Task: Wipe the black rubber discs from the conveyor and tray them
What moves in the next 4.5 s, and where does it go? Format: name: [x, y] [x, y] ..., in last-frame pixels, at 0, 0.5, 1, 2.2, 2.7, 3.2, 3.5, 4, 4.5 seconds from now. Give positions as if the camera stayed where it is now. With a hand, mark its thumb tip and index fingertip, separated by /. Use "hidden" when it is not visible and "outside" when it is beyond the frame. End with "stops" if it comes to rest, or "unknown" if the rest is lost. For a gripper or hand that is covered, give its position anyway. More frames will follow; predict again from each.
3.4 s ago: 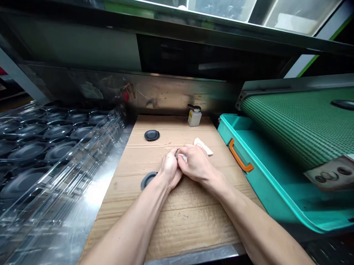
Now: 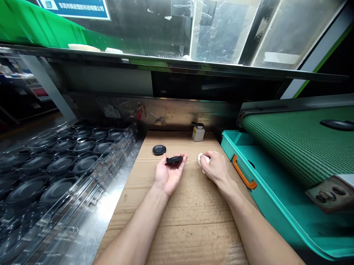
black rubber disc: [174, 160] [185, 168] [183, 164] hidden [190, 170] [182, 165] [183, 164] [183, 165] [182, 168]
small white cloth: [206, 159] hidden hidden [196, 175] [209, 154] [206, 186] stops
left hand: [167, 155]/[175, 154] [172, 152]/[190, 157] [167, 151]/[186, 157] unknown
right hand: [204, 157]/[203, 160] [190, 171]/[189, 170] [189, 171]/[189, 171] [189, 168]/[187, 171] [208, 150]/[206, 152] [194, 163]/[203, 175] [196, 161]/[203, 172] [199, 155]/[203, 168] [197, 174]/[197, 173]

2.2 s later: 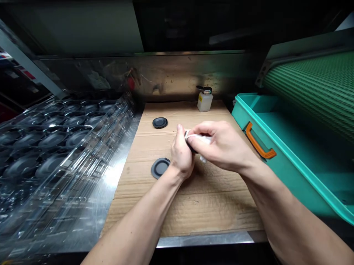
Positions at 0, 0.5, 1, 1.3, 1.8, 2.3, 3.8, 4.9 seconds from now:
black rubber disc: hidden [194, 139] [184, 135] [185, 134] [186, 135] [184, 139] [192, 140] [193, 143]
small white cloth: [201, 140] [220, 113] [214, 156] [214, 156] [214, 156] [214, 156] [199, 149] [225, 125]
right hand: [192, 137]/[190, 140] [217, 114]/[213, 119] [199, 133]/[209, 146] [201, 130]/[209, 142] [204, 122]/[210, 137] [202, 144]/[202, 144] [196, 149]/[191, 150] [217, 124]/[211, 124]

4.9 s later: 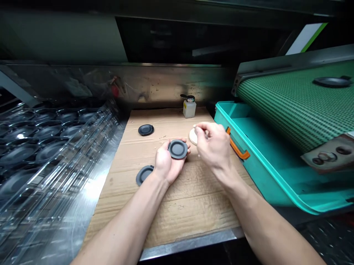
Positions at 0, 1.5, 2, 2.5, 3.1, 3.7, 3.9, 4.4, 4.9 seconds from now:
black rubber disc: [332, 82] [332, 82] [332, 82] [332, 82] [332, 82] [332, 82] [329, 75] [244, 89] [174, 143]
small white cloth: [204, 132] hidden hidden [203, 152] [192, 141] [197, 155] stops
cream half-round sponge pad: [194, 136] [194, 136] [194, 136] [194, 136] [194, 136] [199, 131] [201, 129] [206, 125] [184, 137]

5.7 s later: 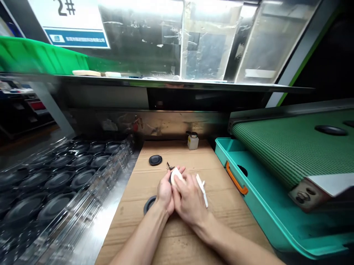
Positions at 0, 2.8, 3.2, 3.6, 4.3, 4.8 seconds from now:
black rubber disc: [172, 178] hidden hidden [173, 179] [176, 178] [179, 177]
cream half-round sponge pad: [176, 176] hidden [183, 176] [179, 176] [180, 170] [185, 167]

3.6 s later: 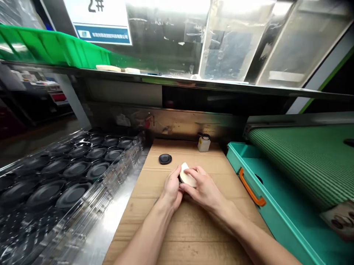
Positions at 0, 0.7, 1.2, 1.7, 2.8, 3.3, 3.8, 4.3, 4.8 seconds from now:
black rubber disc: [181, 179] [186, 179] [189, 178] [187, 181] [189, 182] [188, 176] [186, 175] [189, 177] [183, 172]
cream half-round sponge pad: [188, 176] [198, 172] [204, 169] [200, 174] [197, 176] [199, 172] [198, 169] [200, 167] [212, 167]
left hand: [181, 164]/[187, 165] [184, 170]/[192, 169] [185, 170]/[192, 170] [185, 170]/[191, 171] [186, 167]/[195, 166] [186, 168]/[192, 165] [181, 167]/[188, 166] [185, 167]/[193, 167] [174, 165]/[185, 164]
right hand: [185, 181]/[183, 171] [189, 183]/[188, 181] [193, 182]/[190, 180] [191, 183]/[188, 180] [195, 176]/[193, 169] [193, 176]/[193, 169] [193, 175]/[192, 168] [197, 171]/[197, 163] [212, 165]/[212, 160]

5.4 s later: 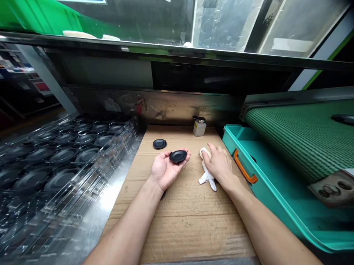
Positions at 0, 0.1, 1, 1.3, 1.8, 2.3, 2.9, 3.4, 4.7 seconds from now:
black rubber disc: [178, 156] [177, 155] [184, 161] [174, 152] [173, 154] [182, 159] [165, 148] [192, 159] [155, 187]
small white cloth: [208, 178] [208, 178] [189, 164] [199, 175] stops
cream half-round sponge pad: [204, 153] [206, 153] [210, 154] [210, 154] [203, 155] [197, 156] [207, 153] [206, 154] [213, 157]
left hand: [171, 152]/[180, 148] [171, 151]/[178, 147] [182, 153]/[186, 151] [166, 146]/[177, 146] [164, 147]/[178, 149] [179, 151]/[185, 149] [159, 140]/[167, 140] [205, 167]/[185, 139] [160, 182]/[153, 180]
right hand: [205, 151]/[209, 147] [204, 153]/[210, 153] [190, 160]/[189, 162] [199, 153]/[201, 164] [203, 158]/[206, 153] [191, 158]/[192, 149] [201, 152]/[202, 145] [201, 153]/[203, 147] [202, 154]/[203, 149]

